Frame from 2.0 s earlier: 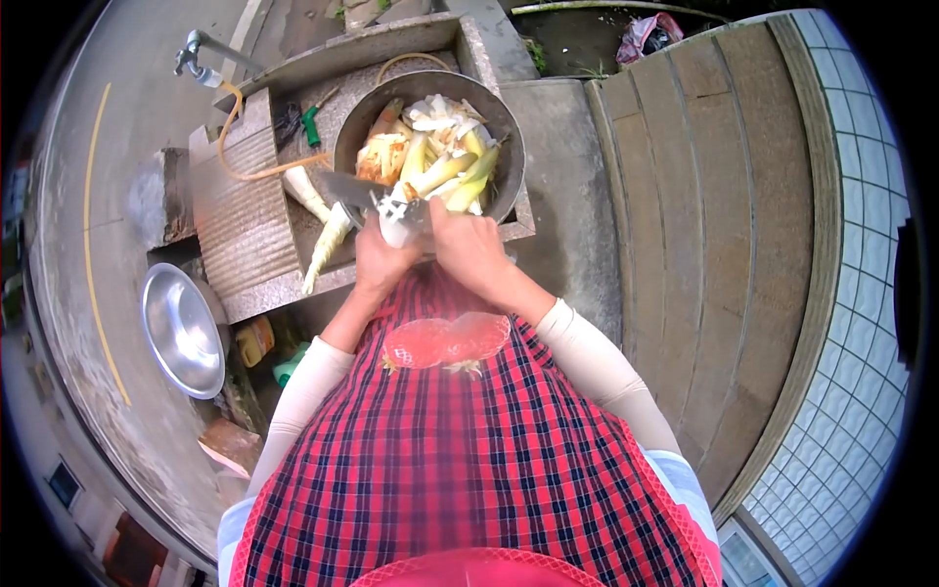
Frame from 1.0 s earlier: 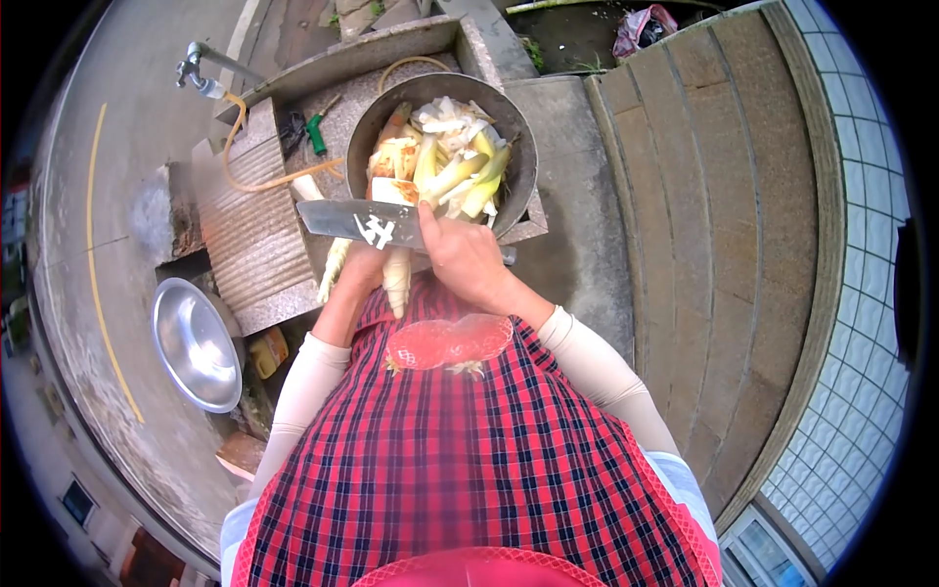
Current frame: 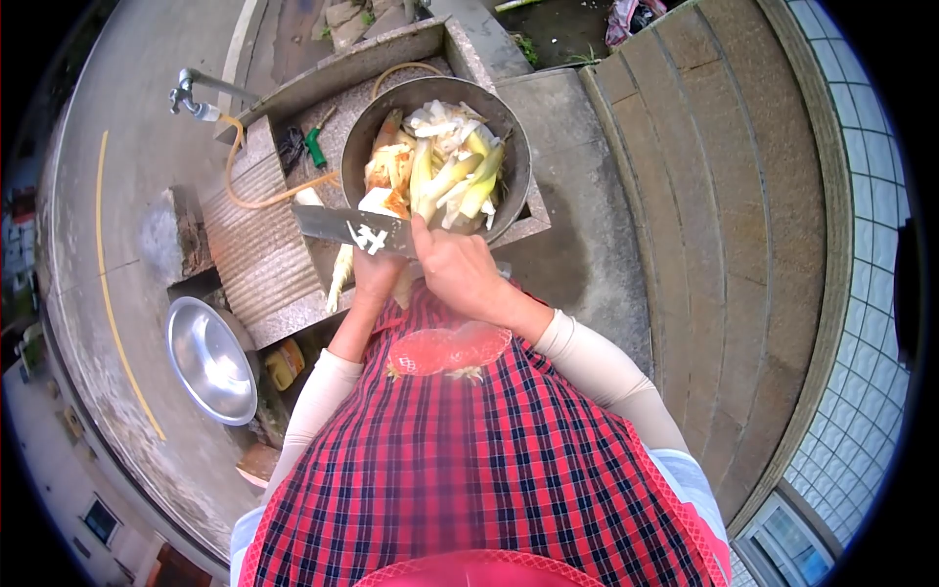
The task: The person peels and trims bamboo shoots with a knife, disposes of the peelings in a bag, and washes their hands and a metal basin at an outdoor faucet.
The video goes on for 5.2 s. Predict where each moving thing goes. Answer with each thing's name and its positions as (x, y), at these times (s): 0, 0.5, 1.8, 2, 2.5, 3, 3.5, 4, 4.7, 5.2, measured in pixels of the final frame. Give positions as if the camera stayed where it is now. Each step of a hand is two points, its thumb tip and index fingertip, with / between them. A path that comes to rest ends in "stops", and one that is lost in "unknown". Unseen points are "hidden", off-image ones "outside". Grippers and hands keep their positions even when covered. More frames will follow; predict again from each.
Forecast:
steel cleaver: (367, 232) (364, 222) (426, 182) (441, 195) (402, 208) (412, 198) (390, 200) (376, 253) (433, 169) (428, 173)
large peeled bamboo shoot: (379, 213) (388, 260) (386, 265) (383, 260) (386, 264) (391, 270) (368, 264) (403, 271) (414, 259) (404, 257)
left hand: (411, 241)/(397, 222) (405, 241)/(398, 226) (398, 260)/(402, 231) (393, 270)/(395, 235) (408, 262)/(402, 238) (408, 261)/(398, 237) (336, 232)/(377, 228) (359, 231)/(389, 226) (377, 238)/(417, 226) (364, 242)/(406, 215)
right hand: (435, 249)/(427, 219) (434, 244)/(425, 215) (464, 218)/(464, 208) (467, 216)/(469, 217) (451, 238)/(446, 215) (456, 229)/(456, 217) (434, 240)/(427, 217) (441, 252)/(412, 217) (469, 209)/(466, 197) (467, 215)/(462, 182)

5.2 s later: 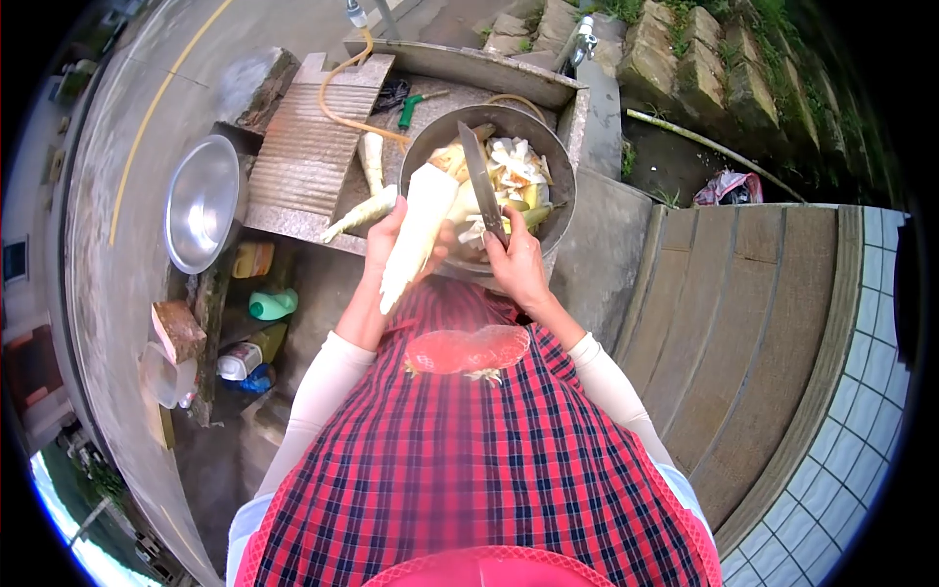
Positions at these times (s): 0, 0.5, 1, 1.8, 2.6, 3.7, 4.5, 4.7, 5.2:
steel cleaver: (483, 183) (399, 227) (467, 175) (477, 171) (478, 164) (510, 172) (475, 164) (474, 165) (470, 172)
large peeled bamboo shoot: (418, 230) (400, 251) (396, 244) (398, 224) (435, 201) (441, 204) (441, 198) (442, 200) (433, 205)
left hand: (399, 195)/(443, 201) (379, 214)/(410, 205) (377, 204)/(412, 203) (378, 180)/(394, 169) (410, 147)/(438, 152) (401, 153)/(443, 155) (417, 153)/(444, 151) (417, 157)/(442, 155) (405, 159)/(438, 155)
right hand: (487, 235)/(503, 209) (449, 249)/(435, 217) (475, 221)/(480, 225) (483, 185)/(490, 213) (473, 204)/(468, 194) (500, 202)/(493, 195) (467, 204)/(464, 200) (466, 208)/(465, 203) (461, 217)/(458, 210)

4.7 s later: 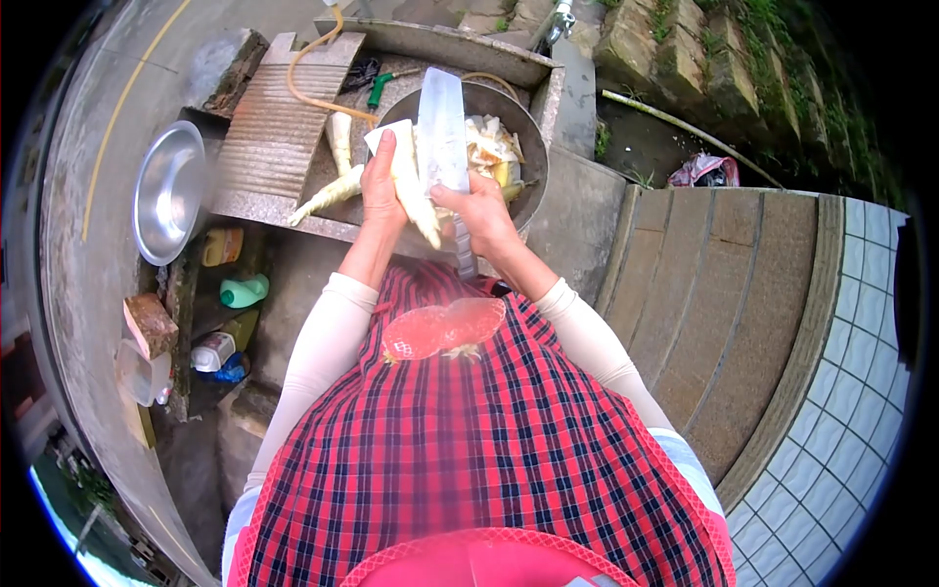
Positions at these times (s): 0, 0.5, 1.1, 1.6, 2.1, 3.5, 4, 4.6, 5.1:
steel cleaver: (443, 142) (439, 149) (443, 154) (459, 148) (473, 146) (475, 157) (425, 152) (440, 156) (504, 187)
large peeled bamboo shoot: (409, 179) (401, 183) (399, 174) (404, 172) (389, 164) (319, 196) (345, 196) stops
left hand: (384, 135)/(410, 133) (372, 138)/(406, 133) (364, 136)/(398, 134) (374, 126)/(411, 129) (358, 130)/(397, 131) (324, 179)/(329, 178) (346, 165)/(345, 155) (423, 215)/(456, 175) (424, 195)/(438, 185)
right hand: (434, 187)/(433, 182) (429, 196)/(426, 189) (434, 199)/(431, 189) (445, 190)/(444, 185) (460, 185)/(458, 179) (494, 199)/(491, 204) (434, 219)/(451, 201) (449, 221)/(459, 210) (509, 241)/(499, 234)

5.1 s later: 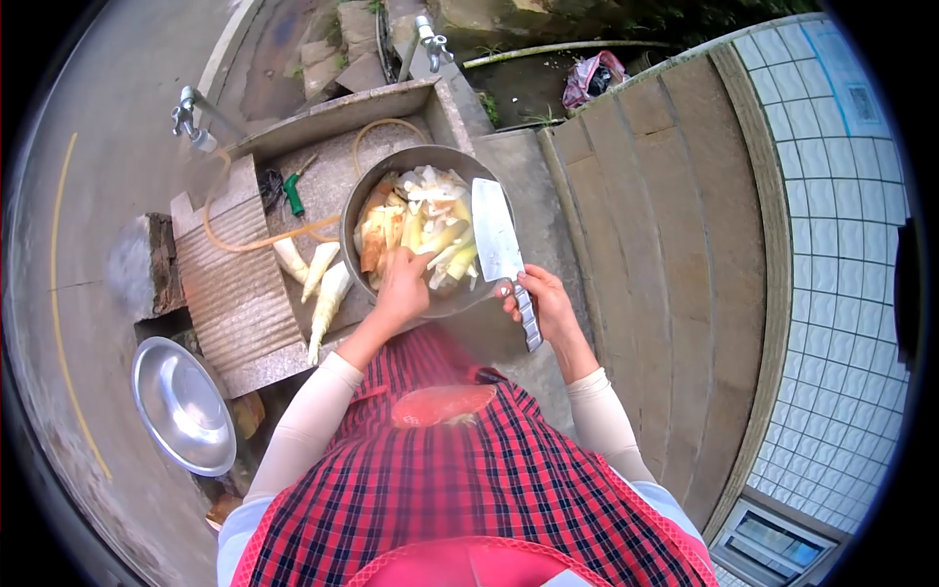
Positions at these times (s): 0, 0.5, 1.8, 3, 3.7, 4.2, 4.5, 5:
steel cleaver: (497, 239) (289, 262) (282, 302) hidden hidden hidden hidden hidden
gray bucket of bamboo peelings: (427, 230) (427, 230) (428, 232) (625, 91) outside outside outside (587, 2)
left hand: (426, 278)/(430, 262) (324, 337)/(320, 333) (372, 278)/(366, 275) (611, 118)/(593, 117) outside outside outside outside
right hand: (522, 275)/(509, 273) (402, 269)/(397, 271) (498, 241)/(498, 231) (669, 115)/(653, 110) (631, 13)/(620, 14) outside/(581, 1) outside/(566, 3) (605, 21)/(603, 22)

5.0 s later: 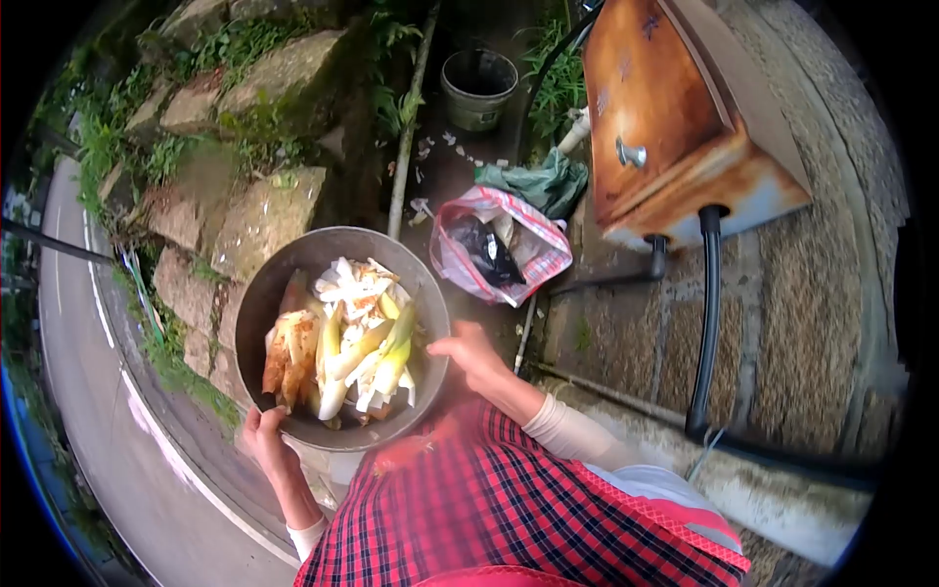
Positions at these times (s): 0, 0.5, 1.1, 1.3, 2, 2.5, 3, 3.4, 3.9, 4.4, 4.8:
gray bucket of bamboo peelings: (342, 338) (477, 173) (487, 170) (481, 158) (450, 151) stops
green woven sack: (536, 183) (536, 183) (536, 183) (536, 183) (536, 183) (536, 183) (536, 183) (522, 198) (517, 258) (507, 229) (510, 243)
pink plaid bag with red trim: (499, 245) (499, 245) (499, 245) (499, 245) (499, 245) (499, 245) (499, 245) (499, 245) (499, 245) (502, 196) (505, 203)
left hand: (280, 411)/(277, 394) (441, 133)/(423, 119) (451, 136)/(443, 125) (444, 122)/(438, 114) (421, 193)/(420, 188) (410, 223)/(409, 221) (425, 232)/(426, 228) (475, 185)/(464, 193) (489, 256)/(509, 237) (487, 205)/(495, 195) (500, 186)/(498, 182)
right hand: (434, 347)/(429, 331) (518, 221)/(511, 221) (504, 202)/(502, 205) (497, 190)/(496, 194) (460, 212)/(459, 217) (502, 239)/(510, 243) (537, 176)/(562, 185) (524, 230)/(533, 228) (530, 286)/(540, 291) (494, 254)/(528, 248) (504, 266)/(520, 251)

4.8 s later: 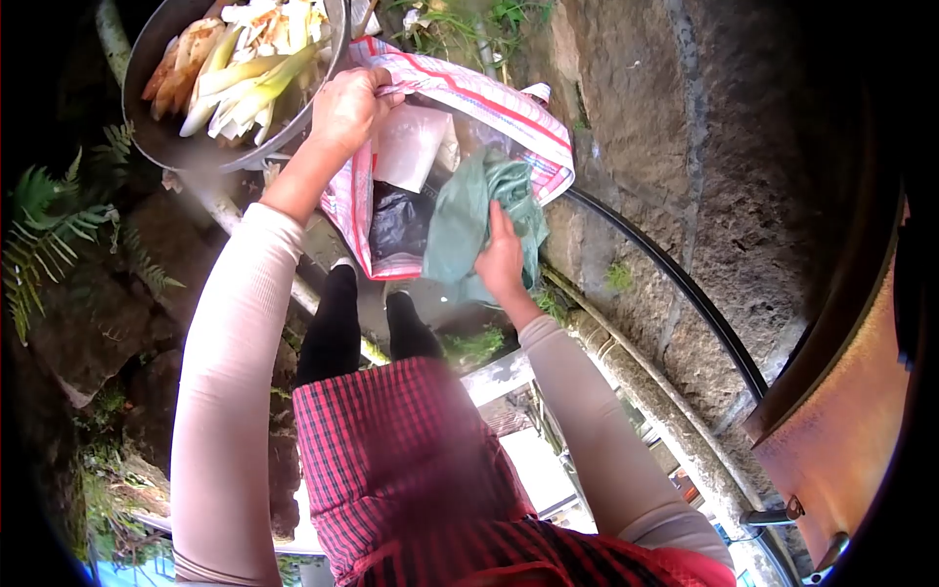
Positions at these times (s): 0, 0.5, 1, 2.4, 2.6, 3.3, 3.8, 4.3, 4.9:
green woven sack: (481, 220) (450, 171) (402, 152) stops
pink plaid bag with red trim: (440, 154) (410, 135) (421, 133) (433, 164) (435, 163) (448, 154) (451, 169) stops
left hand: (399, 99)/(388, 83) (396, 141)/(385, 140) (393, 129)/(379, 118) (378, 158)/(346, 117) (360, 248)/(314, 236) (417, 186)/(409, 187) (335, 322)/(319, 299) (286, 437)/(276, 406) (585, 474)/(564, 432)
right hand: (479, 244)/(496, 202) (367, 163)/(373, 127) (468, 230)/(469, 196) (516, 231)/(536, 206) (555, 188)/(588, 160) (546, 126)/(556, 111) (521, 327)/(535, 311) (551, 411)/(554, 390) (529, 513)/(528, 508)

